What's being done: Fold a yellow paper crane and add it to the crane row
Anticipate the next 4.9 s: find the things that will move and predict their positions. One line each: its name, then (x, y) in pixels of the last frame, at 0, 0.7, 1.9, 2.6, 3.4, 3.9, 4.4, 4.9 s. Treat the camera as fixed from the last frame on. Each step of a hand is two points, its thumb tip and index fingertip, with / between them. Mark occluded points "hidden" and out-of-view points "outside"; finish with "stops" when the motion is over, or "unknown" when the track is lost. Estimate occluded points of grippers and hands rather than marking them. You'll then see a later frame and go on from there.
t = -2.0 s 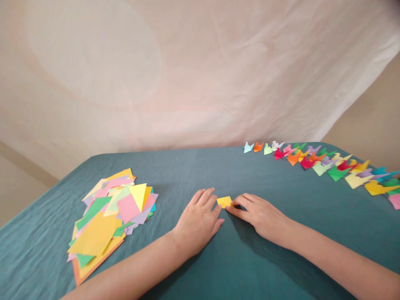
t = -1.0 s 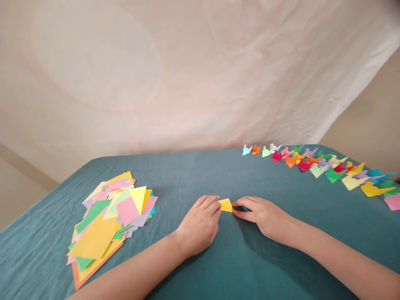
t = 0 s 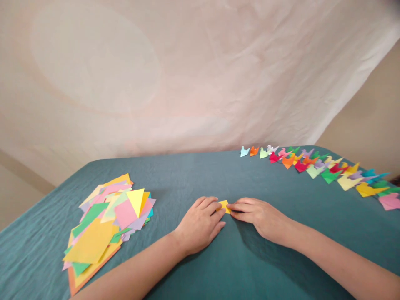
left hand: (225, 224)/(228, 213) (223, 224)/(222, 210) (219, 218)/(221, 211) (214, 214)/(220, 198) (219, 219)/(223, 205) (217, 218)/(222, 208) (215, 216)/(221, 210) (213, 214)/(219, 212)
right hand: (241, 217)/(228, 217) (243, 216)/(228, 218) (225, 205)/(220, 201) (223, 200)/(228, 203) (230, 209)/(227, 206) (230, 215)/(221, 208) (228, 209)/(222, 210) (227, 203)/(225, 209)

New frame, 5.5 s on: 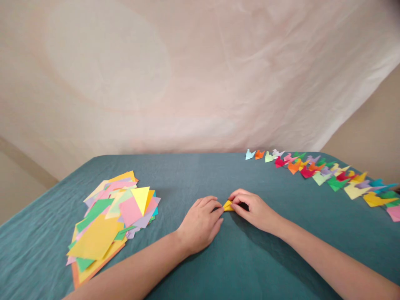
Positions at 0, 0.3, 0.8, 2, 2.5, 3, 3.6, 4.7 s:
left hand: (223, 221)/(228, 213) (221, 220)/(225, 216) (218, 221)/(221, 217) (215, 213)/(225, 214) (215, 213)/(229, 211) (223, 219)/(232, 210) (231, 235)/(233, 211) (231, 234)/(233, 210)
right hand: (234, 205)/(234, 211) (234, 205)/(233, 210) (234, 205)/(234, 211) (235, 205)/(235, 211) (235, 205)/(235, 210) (234, 204)/(234, 210) (234, 204)/(235, 210) (247, 218)/(230, 208)

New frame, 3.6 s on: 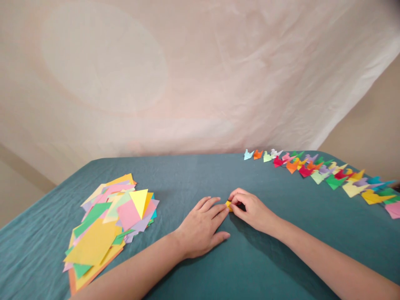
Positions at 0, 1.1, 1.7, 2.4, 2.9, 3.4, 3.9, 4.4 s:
right hand: (233, 205)/(234, 211) (246, 219)/(229, 209) stops

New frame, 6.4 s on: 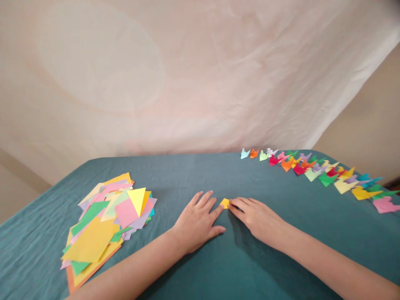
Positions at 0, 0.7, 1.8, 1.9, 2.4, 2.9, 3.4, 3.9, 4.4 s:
left hand: (227, 231)/(226, 207) (228, 234)/(226, 208) (226, 227)/(224, 212) (224, 227)/(223, 212) (217, 220)/(220, 218) (221, 221)/(224, 207) (222, 221)/(222, 208) (222, 222)/(222, 210) (221, 221)/(220, 212)
right hand: (241, 214)/(228, 209) (240, 214)/(226, 209) (238, 214)/(227, 211) (238, 214)/(227, 211) (238, 213)/(226, 210) (238, 211)/(227, 207) (234, 212)/(222, 205) (235, 211)/(222, 204) (232, 210)/(223, 204)

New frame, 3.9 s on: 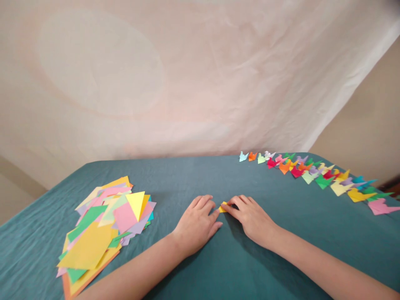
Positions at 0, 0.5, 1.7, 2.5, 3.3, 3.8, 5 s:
small folded yellow paper: (223, 208) (222, 208) (224, 207) (227, 205) (230, 202) (230, 201) (233, 209)
left hand: (222, 225)/(222, 213) (221, 225)/(220, 216) (225, 213)/(221, 204) (224, 208)/(225, 209) (228, 210)/(221, 217) (227, 208)/(225, 218) (228, 209)/(228, 212)
right hand: (234, 215)/(222, 208) (232, 213)/(223, 207) (232, 209)/(227, 199) (234, 207)/(227, 200) (231, 204)/(236, 212) (231, 205)/(232, 210) (232, 215)/(229, 211)

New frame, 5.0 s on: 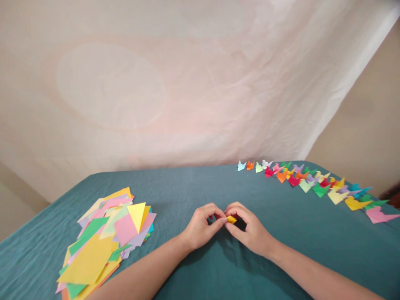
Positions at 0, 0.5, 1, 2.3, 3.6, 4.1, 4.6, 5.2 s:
left hand: (227, 219)/(226, 222) (225, 217)/(223, 221) (223, 213)/(220, 217) (221, 212)/(220, 218) (222, 222)/(230, 218) (223, 224)/(230, 219) stops
right hand: (230, 225)/(227, 222) (231, 224)/(228, 220) (232, 216)/(232, 219) (232, 212)/(234, 220) (233, 218)/(228, 214) (234, 218)/(229, 214) (235, 220)/(228, 215) (232, 219)/(228, 217)

